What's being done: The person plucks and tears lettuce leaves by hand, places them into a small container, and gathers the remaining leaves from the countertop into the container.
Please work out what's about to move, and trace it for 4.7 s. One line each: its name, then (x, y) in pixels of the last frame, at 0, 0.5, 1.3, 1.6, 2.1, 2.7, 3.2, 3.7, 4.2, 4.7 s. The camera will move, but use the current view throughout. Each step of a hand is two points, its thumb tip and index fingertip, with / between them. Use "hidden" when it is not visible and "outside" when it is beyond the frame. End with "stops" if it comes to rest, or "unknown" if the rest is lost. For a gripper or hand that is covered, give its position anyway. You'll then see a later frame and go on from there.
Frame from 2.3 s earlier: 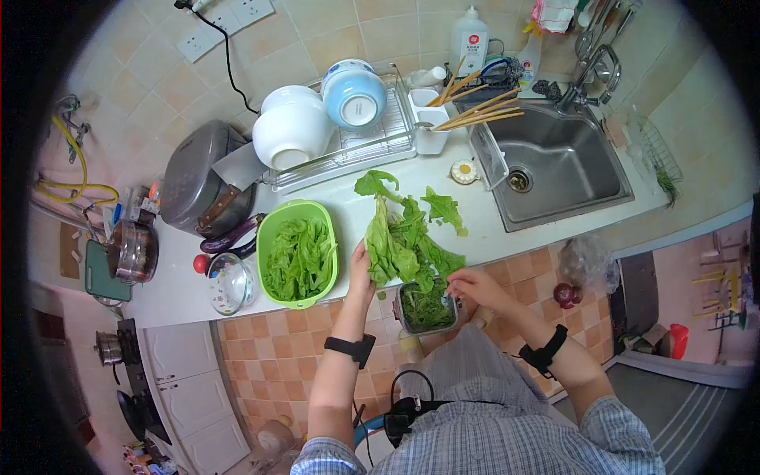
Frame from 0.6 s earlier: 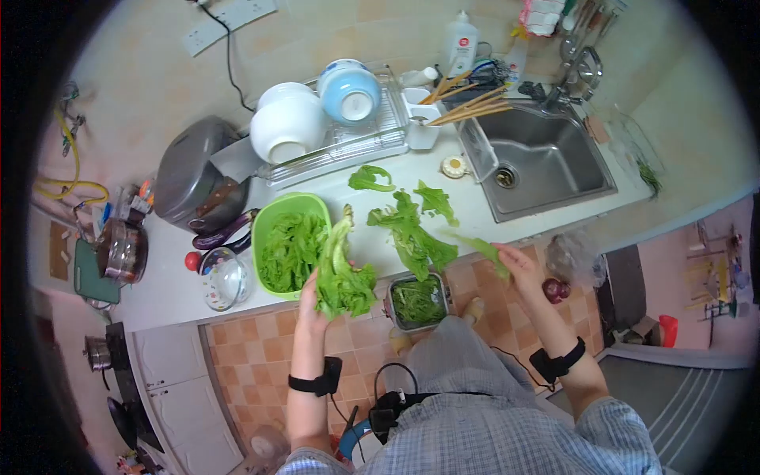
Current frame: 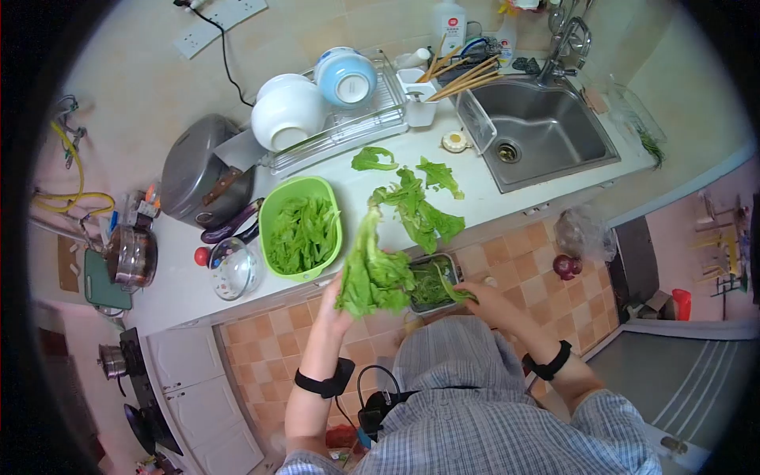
head of lettuce: (370, 266) (381, 284) (398, 314) (398, 316) (390, 310) (379, 320) (374, 320) (359, 309) (352, 311) (343, 303)
large lettuce leaf: hidden hidden hidden hidden hidden (449, 325) (470, 304) (423, 331) hidden hidden
left hand: (346, 266)/(363, 253) (364, 293)/(366, 262) (355, 308)/(362, 288) (350, 305)/(369, 300) (381, 317)/(379, 294) (374, 314)/(378, 300) (376, 319)/(379, 306) (338, 288)/(357, 281) (344, 298)/(359, 288) (332, 285)/(345, 279)
right hand: (465, 303)/(459, 290) (410, 291)/(405, 269) (420, 287)/(407, 280) (424, 287)/(412, 282) (417, 304)/(405, 289) (427, 292)/(411, 284) (441, 268)/(439, 247) (426, 292)/(423, 277) (418, 292)/(410, 302) (431, 296)/(406, 292)

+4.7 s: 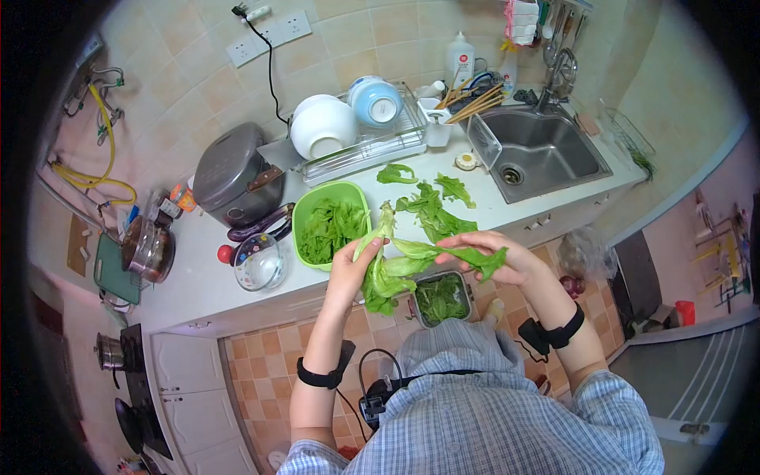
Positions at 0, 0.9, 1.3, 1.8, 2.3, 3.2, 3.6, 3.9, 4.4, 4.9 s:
head of lettuce: (385, 261) (380, 253) (388, 253) (373, 264) (375, 265) (352, 240) (349, 239) (346, 239) (385, 236) (420, 271)
long lettuce leaf: (467, 255) (437, 293) hidden hidden hidden hidden hidden hidden hidden hidden
lettuce leaf: hidden hidden (423, 244) (443, 230) (473, 223) hidden hidden hidden hidden hidden
left hand: (378, 241)/(386, 243) (357, 233)/(380, 234) (369, 234)/(394, 234) (370, 247)/(386, 240) (369, 247)/(387, 239) (339, 229)/(357, 214) (329, 227)/(343, 207) (324, 228)/(339, 207) (363, 231)/(372, 206) (411, 260)/(417, 244)
right hand: (464, 238)/(442, 243) (437, 266)/(429, 241) (434, 253)/(425, 232) (462, 225)/(451, 221) (481, 220)/(475, 219) (427, 280)/(424, 262) (424, 302)/(408, 292) (420, 306)/(415, 292) (434, 243)/(442, 217) (437, 253)/(421, 239)

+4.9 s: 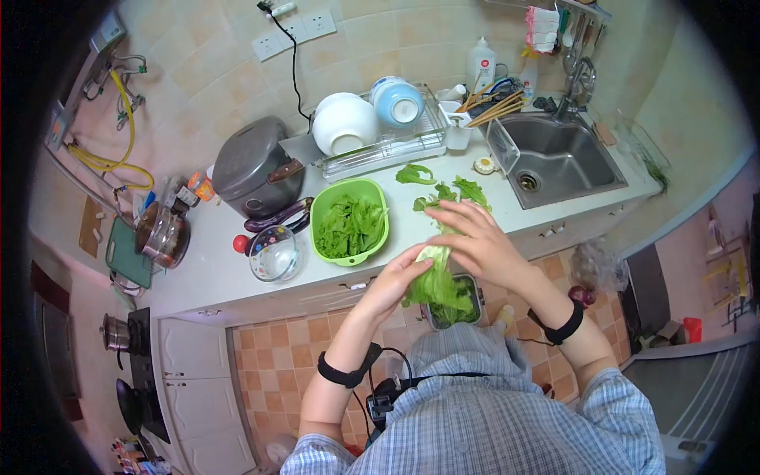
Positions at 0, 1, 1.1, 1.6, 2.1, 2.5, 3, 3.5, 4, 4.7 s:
head of lettuce: (436, 267) (425, 265) (425, 265) (422, 263) (408, 279) (399, 283) (366, 265) (408, 261) (409, 264) (401, 251)
lettuce leaf: hidden hidden hidden hidden (450, 297) (459, 282) (442, 303) hidden hidden hidden
left hand: (427, 256)/(434, 241) (433, 268)/(431, 263) (431, 269)/(428, 263) (432, 272)/(427, 264) (413, 263)/(420, 263) (403, 256)/(412, 263) (349, 243)/(376, 244) (402, 254)/(409, 245) (415, 263)/(415, 253) (415, 256)/(412, 256)
right hand: (453, 250)/(439, 236) (441, 269)/(447, 257) (441, 268)/(442, 258) (438, 265)/(435, 262) (443, 264)/(431, 270) (442, 253)/(421, 262) (456, 272)/(447, 270) (427, 266)/(422, 256) (435, 271)/(428, 258) (428, 264)/(425, 263)

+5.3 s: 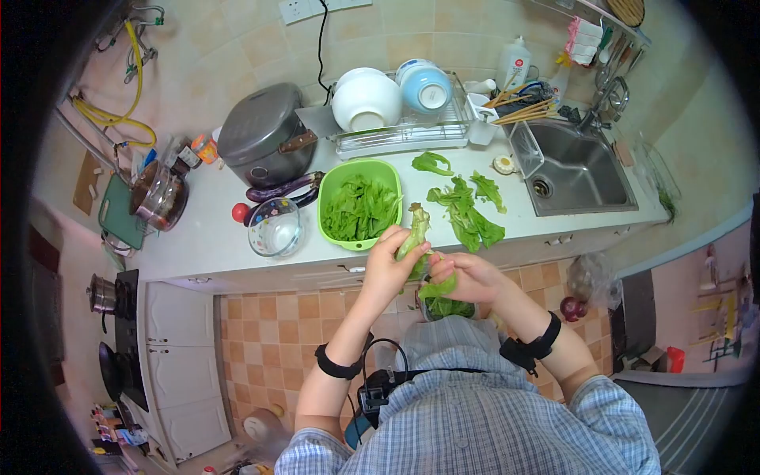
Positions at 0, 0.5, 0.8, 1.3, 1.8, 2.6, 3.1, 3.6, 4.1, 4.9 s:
head of lettuce: (414, 240) (415, 241) (363, 231) (368, 258) (327, 308) (385, 239) (411, 248) (417, 257) (428, 249) (421, 262)
broad lettuce leaf: (437, 286) (430, 278) (437, 272) (477, 280) (363, 207) hidden hidden hidden hidden hidden
left hand: (425, 249)/(421, 243) (416, 247)/(413, 239) (375, 236)/(369, 235) (376, 254)/(378, 254) (314, 299)/(324, 289) (377, 231)/(381, 218) (397, 234)/(396, 217) (408, 245)/(403, 226) (421, 250)/(412, 224) (422, 252)/(428, 242)
right hand: (442, 256)/(434, 261) (434, 252)/(426, 258) (452, 247)/(440, 265) (495, 232)/(507, 256) (370, 191)/(373, 187) (416, 269)/(415, 249) (424, 234)/(417, 222) (427, 247)/(421, 234) (437, 239)/(431, 227) (439, 255)/(430, 247)

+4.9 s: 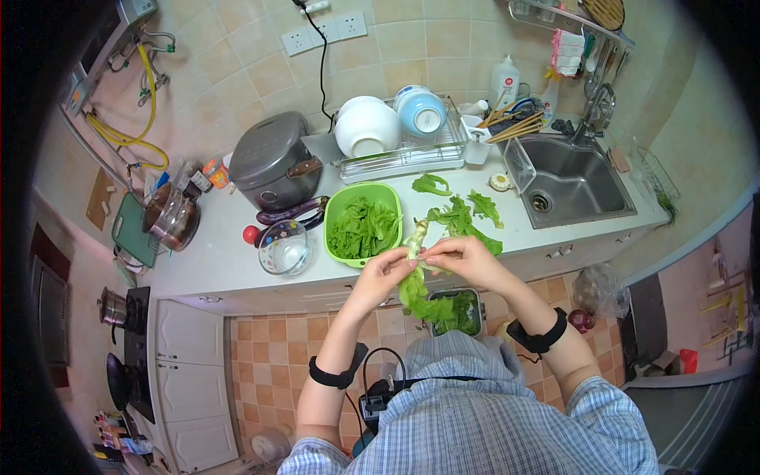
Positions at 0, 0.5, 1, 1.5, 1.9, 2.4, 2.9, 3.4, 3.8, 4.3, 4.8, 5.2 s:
head of lettuce: (414, 271) (382, 269) (333, 297) (332, 274) (394, 276) (392, 275) (407, 281) (432, 282) (465, 269) (490, 275) (473, 270) (460, 268)
small pale lettuce leaf: hidden (437, 258) (379, 237) (339, 223) hidden hidden hidden hidden hidden hidden hidden hidden
left hand: (414, 261)/(421, 253) (379, 253)/(385, 244) (318, 278)/(330, 272) (325, 263)/(340, 254) (380, 248)/(392, 246) (384, 254)/(391, 250) (388, 274)/(395, 262) (416, 271)/(422, 262) (473, 269)/(479, 258) (485, 270)/(484, 262) (460, 255)/(460, 258) (446, 254)/(453, 257)
right hand: (431, 263)/(423, 257) (437, 252)/(420, 244) (376, 236)/(375, 229) (353, 294)/(347, 274) (410, 288)/(392, 274) (413, 306)/(401, 281) (438, 281)/(428, 283) (462, 273)/(449, 274) (473, 296)/(466, 281) (503, 288)/(496, 277) (506, 291)/(489, 289) (503, 286)/(487, 287)

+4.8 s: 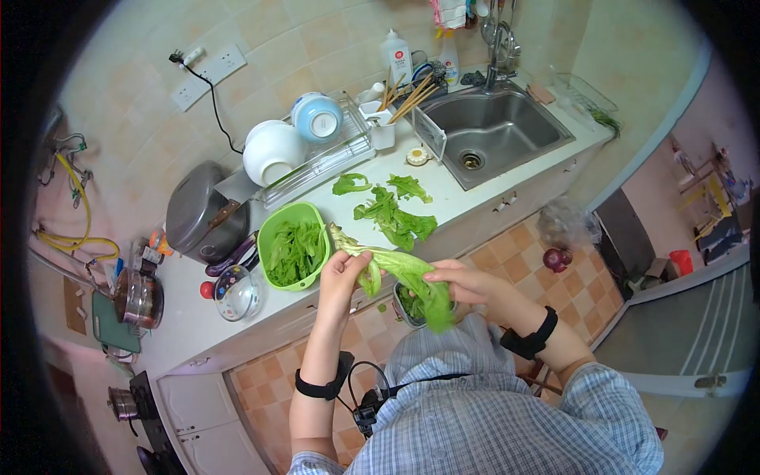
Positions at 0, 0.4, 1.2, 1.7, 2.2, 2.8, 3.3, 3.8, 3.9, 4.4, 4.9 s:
head of lettuce: (386, 264) (371, 266) (361, 288) (353, 292) (341, 283) (345, 293) (326, 286) (357, 276) (355, 278) (323, 285) (339, 274)
large lettuce leaf: hidden hidden hidden (410, 285) (423, 289) (429, 271) (411, 279) (400, 300) stops
left hand: (366, 254)/(370, 256) (349, 259)/(360, 258) (358, 279)/(366, 272) (361, 299)/(361, 293) (345, 286)/(350, 291) (337, 287)/(347, 294) (324, 277)/(333, 287) (359, 289)/(350, 288) (357, 291)/(349, 291) (319, 277)/(332, 283) (332, 272)/(344, 266)
right hand: (426, 274)/(411, 276) (423, 269)/(411, 273) (381, 289)/(371, 276) (376, 276)/(377, 272) (370, 251)/(371, 270) (383, 250)/(375, 255) (389, 255)/(387, 259) (364, 282)/(367, 276) (372, 273)/(377, 268) (406, 272)/(407, 261) (367, 280)/(355, 264)

